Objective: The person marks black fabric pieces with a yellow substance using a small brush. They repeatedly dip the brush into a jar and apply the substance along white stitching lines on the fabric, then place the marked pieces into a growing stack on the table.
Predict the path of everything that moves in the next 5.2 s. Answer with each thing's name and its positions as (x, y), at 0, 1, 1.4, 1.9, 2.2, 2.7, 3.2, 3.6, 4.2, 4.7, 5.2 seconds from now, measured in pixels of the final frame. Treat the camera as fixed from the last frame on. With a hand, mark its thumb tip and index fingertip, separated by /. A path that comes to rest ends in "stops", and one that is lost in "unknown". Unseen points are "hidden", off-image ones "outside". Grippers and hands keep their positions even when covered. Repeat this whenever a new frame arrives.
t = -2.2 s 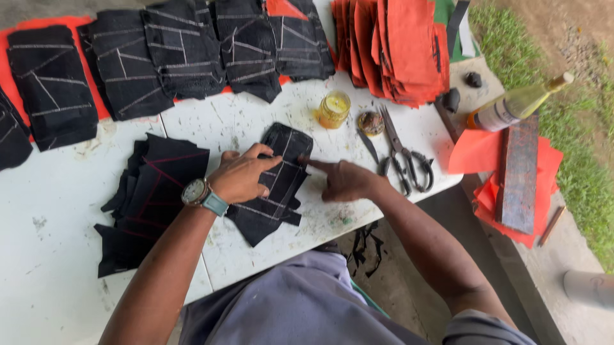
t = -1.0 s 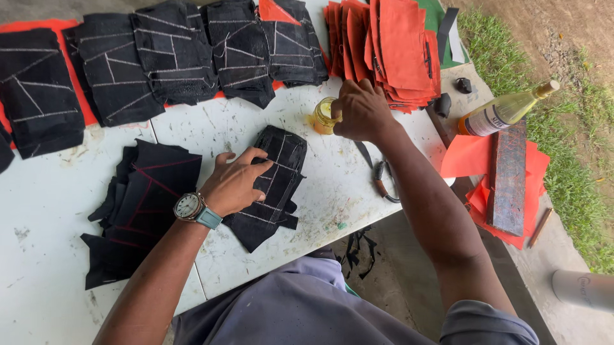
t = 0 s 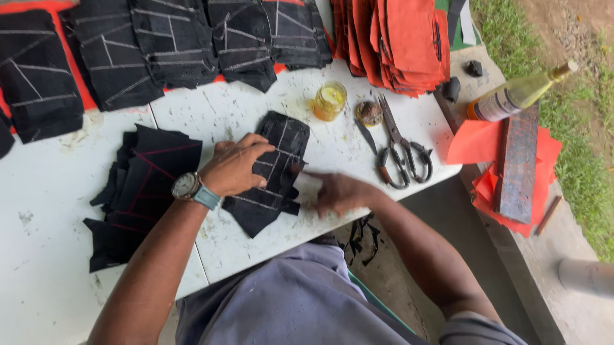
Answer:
black fabric piece with rectangular white stitching and side tab: (270, 173) (270, 175) (270, 174) (269, 175) (269, 175) (274, 162) (277, 158) (273, 167) stops
left hand: (264, 188)/(272, 150) (264, 187)/(272, 151) (264, 186)/(270, 150) (262, 188)/(270, 151) (262, 189)/(270, 151) (284, 168)/(257, 157) (278, 172)/(259, 154) (275, 180)/(247, 163) (276, 180)/(249, 163) (273, 180)/(248, 167) (275, 181)/(248, 170)
right hand: (320, 227)/(291, 181) (304, 242)/(272, 224) (301, 223)/(281, 207) (329, 156)/(309, 134) (321, 165)/(304, 151) (346, 123)/(337, 105) (356, 120)/(344, 97) (336, 238)/(326, 177) (328, 236)/(313, 194) (326, 225)/(304, 191) (326, 229)/(311, 198)

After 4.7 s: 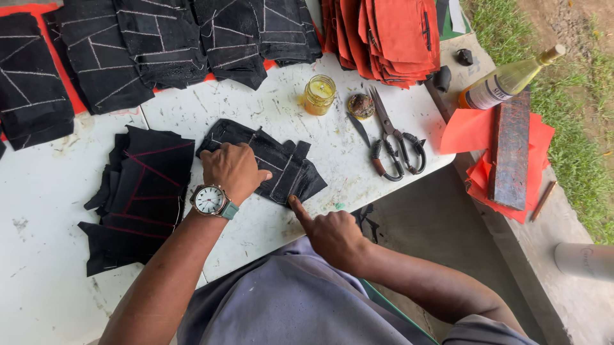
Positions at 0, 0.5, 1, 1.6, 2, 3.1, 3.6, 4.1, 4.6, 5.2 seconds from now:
black fabric piece with rectangular white stitching and side tab: (265, 163) (266, 164) (265, 157) (264, 161) (265, 160) (282, 158) (272, 153) outside (72, 37) (72, 37)
black fabric piece with diagonal stitching and pointed corners: (148, 192) (148, 192) (148, 192) (148, 192) (148, 192) (148, 192) (148, 192) (148, 192) (143, 171) (168, 163)
left hand: (268, 175)/(243, 164) (271, 176)/(243, 166) (269, 168)/(241, 156) (267, 175)/(241, 155) (266, 173)/(240, 144) (252, 129)/(230, 108) (268, 155)/(250, 135) outside (152, 162)/(96, 134) (154, 149)/(149, 141)
right hand: (324, 219)/(300, 185) (324, 223)/(308, 192) (328, 233)/(300, 197) (341, 207)/(314, 159) (337, 202)/(346, 147) (330, 213)/(335, 158) (321, 202)/(333, 154) (321, 197)/(331, 158) (334, 175)/(341, 145) (335, 177)/(341, 150)

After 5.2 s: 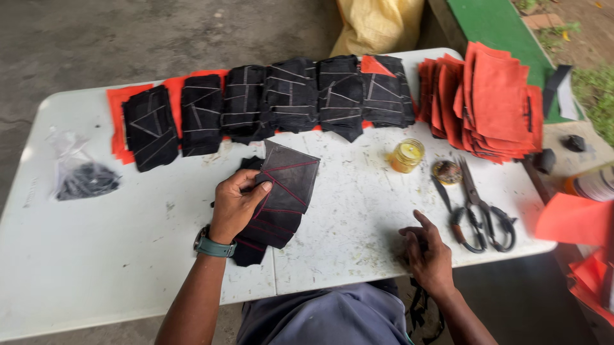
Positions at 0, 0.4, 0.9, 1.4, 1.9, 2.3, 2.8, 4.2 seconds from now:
black fabric piece with diagonal stitching and pointed corners: (280, 194) (339, 230) (352, 214) (357, 216) stops
left hand: (270, 183)/(267, 177) (320, 234)/(327, 230) (346, 226)/(353, 201) (346, 226)/(358, 204) stops
right hand: (409, 237)/(418, 212) (422, 189)/(437, 159) (414, 177)/(405, 157) (427, 178)/(413, 154) (416, 248)/(407, 198) (412, 254)/(403, 205) (388, 296)/(365, 241) (386, 285)/(354, 237)

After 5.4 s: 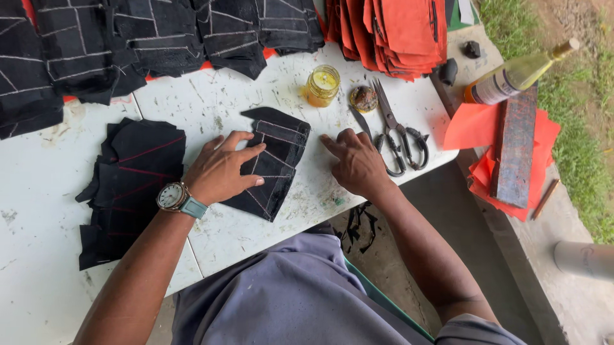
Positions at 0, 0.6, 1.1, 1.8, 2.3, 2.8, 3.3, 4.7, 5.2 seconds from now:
black fabric piece with diagonal stitching and pointed corners: (268, 162) (262, 150) (260, 151) (261, 148) (260, 148) (259, 146) (257, 147) (271, 168) (266, 163)
left hand: (262, 183)/(264, 146) (275, 181)/(269, 155) (278, 180)/(269, 156) (277, 175)/(270, 152) (275, 178)/(269, 153) (273, 178)/(267, 154) (273, 178)/(266, 153) (290, 157)/(270, 162) (272, 173)/(263, 171)
right hand: (338, 166)/(323, 139) (345, 181)/(330, 147) (321, 219)/(304, 169) (349, 109)/(338, 93) (346, 126)/(334, 97) (318, 232)/(287, 179) (321, 221)/(296, 188) (337, 168)/(346, 115) (337, 129)/(331, 86)

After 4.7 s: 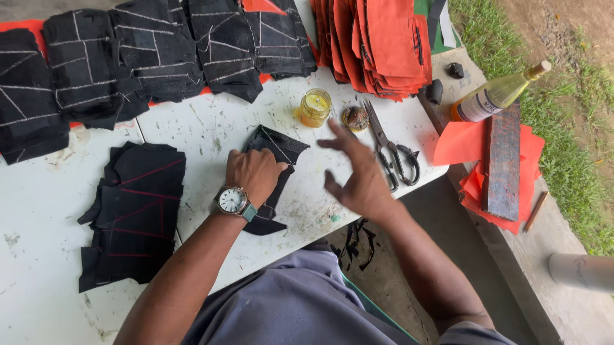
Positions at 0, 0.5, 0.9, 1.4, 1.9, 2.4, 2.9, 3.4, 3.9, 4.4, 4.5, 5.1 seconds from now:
left hand: (287, 167)/(267, 173) (270, 183)/(261, 182) (267, 170)/(265, 156) (256, 193)/(264, 163) (255, 194)/(261, 164) (255, 197)/(264, 166) (255, 198)/(261, 163) (256, 196)/(261, 164) stops
right hand: (333, 178)/(339, 125) (331, 139)/(323, 98) (341, 123)/(315, 109) (342, 187)/(309, 140) (320, 242)/(283, 208) (321, 180)/(297, 143) (311, 198)/(287, 173) (299, 193)/(283, 178) (327, 123)/(322, 111) (308, 198)/(288, 146) (307, 243)/(274, 193) (306, 241)/(281, 224)

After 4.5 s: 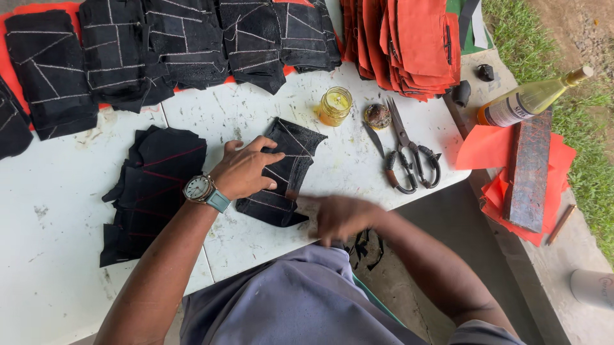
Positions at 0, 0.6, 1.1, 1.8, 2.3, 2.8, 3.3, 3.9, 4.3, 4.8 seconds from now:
black fabric piece with diagonal stitching and pointed corners: (280, 172) (282, 172) (277, 159) (272, 154) (273, 157) (277, 159) (282, 156) (283, 139) outside outside
black fabric piece with red stitching: (157, 192) (157, 192) (157, 192) (157, 192) (157, 192) (157, 192) (157, 192) (157, 192) (157, 192) (167, 178)
left hand: (273, 189)/(281, 159) (272, 189)/(281, 160) (279, 174)/(258, 168) (278, 174)/(254, 165) (279, 175)/(254, 166) (276, 162)/(254, 156) (260, 139)/(232, 120) (280, 159)/(259, 127) outside (180, 157)/(128, 126)
right hand: (322, 244)/(292, 191) (320, 242)/(297, 223) (351, 127)/(340, 109) (348, 232)/(329, 165) (326, 235)/(315, 178) (330, 249)/(300, 200) (325, 249)/(300, 198) (316, 243)/(298, 218) (332, 223)/(320, 196) (327, 221)/(316, 198)

